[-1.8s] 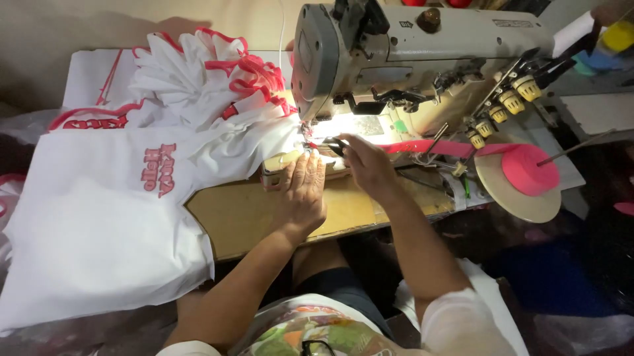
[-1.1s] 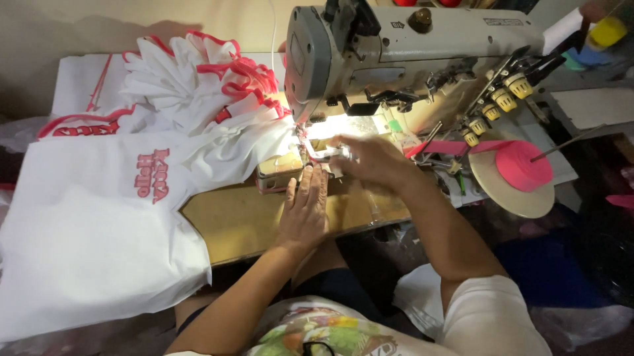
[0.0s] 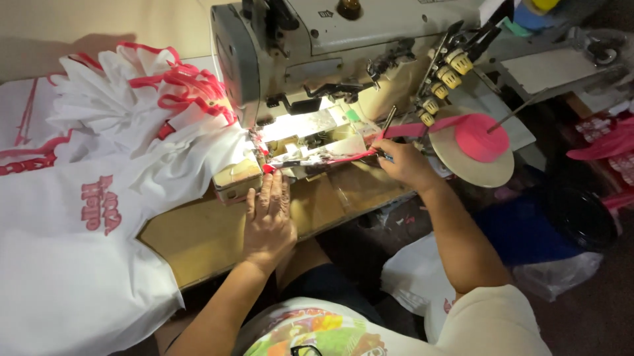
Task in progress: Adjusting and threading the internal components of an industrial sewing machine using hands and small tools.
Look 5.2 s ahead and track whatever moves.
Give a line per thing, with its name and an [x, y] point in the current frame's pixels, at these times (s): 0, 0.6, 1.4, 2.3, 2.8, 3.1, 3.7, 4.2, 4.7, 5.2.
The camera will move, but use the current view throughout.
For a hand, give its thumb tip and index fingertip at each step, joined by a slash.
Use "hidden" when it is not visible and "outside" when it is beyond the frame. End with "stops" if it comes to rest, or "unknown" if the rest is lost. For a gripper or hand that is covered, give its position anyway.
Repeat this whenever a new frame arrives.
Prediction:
blue and black thread snips: [385, 156] [363, 199] hidden hidden hidden [371, 188] stops
hinged machine cover with binder attachment: [322, 158] [322, 158] [313, 192] [324, 182] stops
rectangular metal slide plate: [305, 124] [305, 124] [305, 124] [325, 118] [343, 137] stops
left hand: [281, 214]/[286, 177] [288, 219]/[295, 181] [289, 209]/[288, 191] [279, 187]/[278, 166] [283, 209]/[279, 178] [298, 210]/[294, 176] [323, 193]/[314, 199] [336, 207]/[330, 207] [317, 185]/[312, 191] [321, 210]/[316, 203]
right hand: [379, 161]/[371, 148] [357, 204]/[363, 195] [328, 168]/[329, 156] [294, 140]/[290, 127] [373, 144]/[367, 129] [290, 172]/[299, 175] [407, 180]/[393, 200] [328, 219]/[321, 163] [320, 193]/[317, 189] [323, 193]/[320, 197]

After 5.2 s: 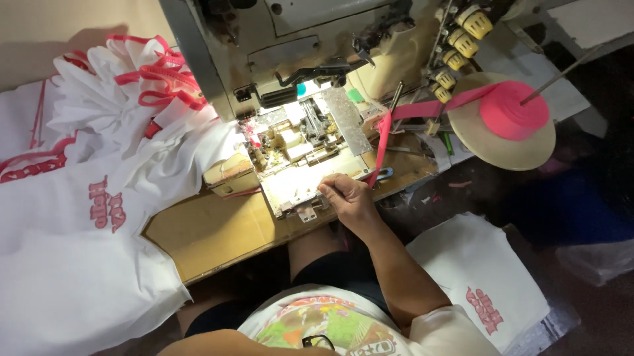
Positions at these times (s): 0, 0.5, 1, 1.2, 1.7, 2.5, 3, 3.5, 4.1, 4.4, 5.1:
metal tweezers: [406, 150] [406, 150] [406, 150] [406, 150] [406, 150] [406, 150] [406, 150] [406, 150] [404, 151] [403, 151] [302, 212]
white sewing thread: [313, 188] [311, 193] [305, 191] [303, 198] [300, 191] [260, 169] [258, 165] [261, 169] [261, 173] [261, 175] [263, 180]
left hand: [310, 211]/[306, 201] [313, 208]/[311, 179] [303, 186]/[299, 197] [297, 187]/[296, 199] [299, 188]/[296, 197] [280, 191]/[277, 208] [280, 186]/[277, 205] [288, 190]/[283, 209] [285, 186]/[290, 204] [273, 185]/[277, 198] [277, 195]/[284, 207]
right hand: [321, 186]/[318, 191] [316, 188]/[312, 194] [310, 201]/[306, 192] [308, 195]/[305, 196] [315, 205]/[317, 182] [486, 12]/[489, 9] outside unknown

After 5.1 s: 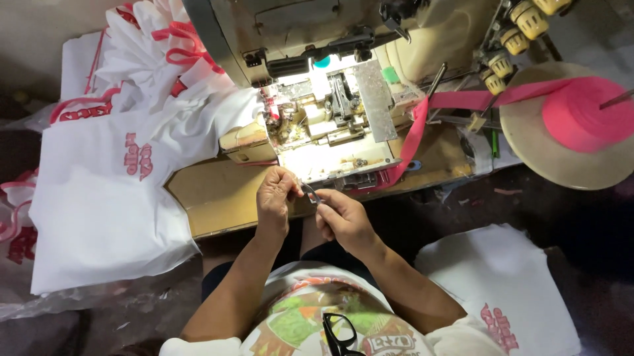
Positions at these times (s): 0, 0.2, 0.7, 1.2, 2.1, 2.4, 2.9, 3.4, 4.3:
metal tweezers: [311, 194] [312, 200] [316, 221] [314, 218] [312, 150] [312, 150] [310, 149] stops
left hand: [287, 173]/[293, 186] [291, 174]/[297, 188] [290, 174]/[297, 186] [288, 174]/[295, 186] [271, 175]/[274, 164] stops
right hand: [321, 207]/[310, 199] [316, 206]/[307, 199] [310, 207]/[301, 201] [307, 205]/[299, 204] [308, 124]/[304, 126] [308, 121]/[306, 125] [305, 122]/[301, 125] stops

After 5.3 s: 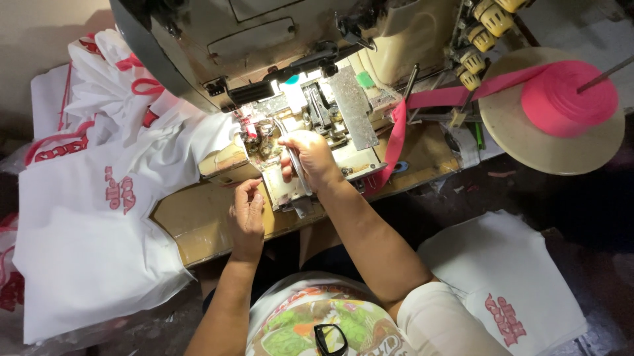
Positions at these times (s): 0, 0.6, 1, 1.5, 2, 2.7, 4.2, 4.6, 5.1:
metal tweezers: [293, 159] [293, 167] [290, 181] [278, 144] [275, 143] [278, 136] [274, 135] stops
white sewing thread: [266, 163] [265, 141] [260, 144] [259, 145] [258, 145] [262, 137] stops
left hand: [256, 195]/[260, 182] [260, 185]/[261, 176] [252, 145]/[253, 151] [249, 144]/[246, 151] [249, 144]/[245, 154] [254, 147]/[256, 140] stops
right hand: [284, 138]/[282, 142] [281, 149]/[281, 153] [277, 163]/[276, 167] [287, 143]/[281, 141] [285, 142]/[281, 143] [283, 144]/[278, 145] [280, 136]/[276, 140] stops

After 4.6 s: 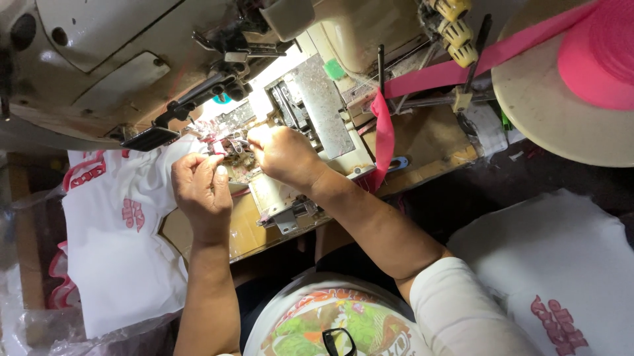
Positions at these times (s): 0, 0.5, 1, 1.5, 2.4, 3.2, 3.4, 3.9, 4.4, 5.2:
metal tweezers: [248, 144] [245, 142] [242, 142] [242, 141] [232, 139] [266, 230] [286, 218] [262, 122] [238, 118] [252, 113]
white sewing thread: [228, 153] [228, 152] [228, 152] [229, 151] [227, 154] [226, 185] [226, 207] [236, 204] stops
left hand: [219, 166]/[222, 158] [220, 166]/[222, 158] [221, 165]/[222, 158] [222, 165]/[223, 157] [218, 167]/[222, 159] [244, 210]/[241, 226] [227, 250]/[223, 272] [224, 257]/[233, 269] stops
right hand: [250, 148]/[254, 151] [249, 145]/[250, 149] [248, 147]/[247, 150] [250, 149]/[251, 152] [238, 135]/[246, 144] [275, 227]/[271, 236] [300, 223]/[284, 217] [283, 131]/[285, 122] [261, 111]/[257, 116] [281, 101]/[259, 103]

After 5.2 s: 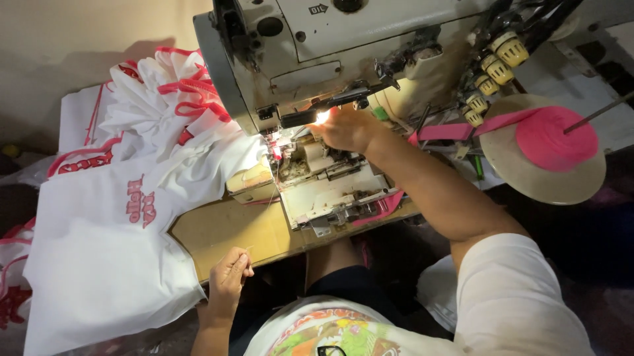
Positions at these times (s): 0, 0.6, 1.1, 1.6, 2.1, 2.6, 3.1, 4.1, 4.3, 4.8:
right hand: [332, 128]/[309, 127] [336, 128]/[321, 126] [319, 120]/[314, 120] [322, 132]/[322, 120] [317, 128]/[330, 110] [309, 131]/[320, 139] [325, 124]/[324, 124] [331, 133]/[312, 126] [342, 130]/[317, 126] [342, 132]/[319, 129]

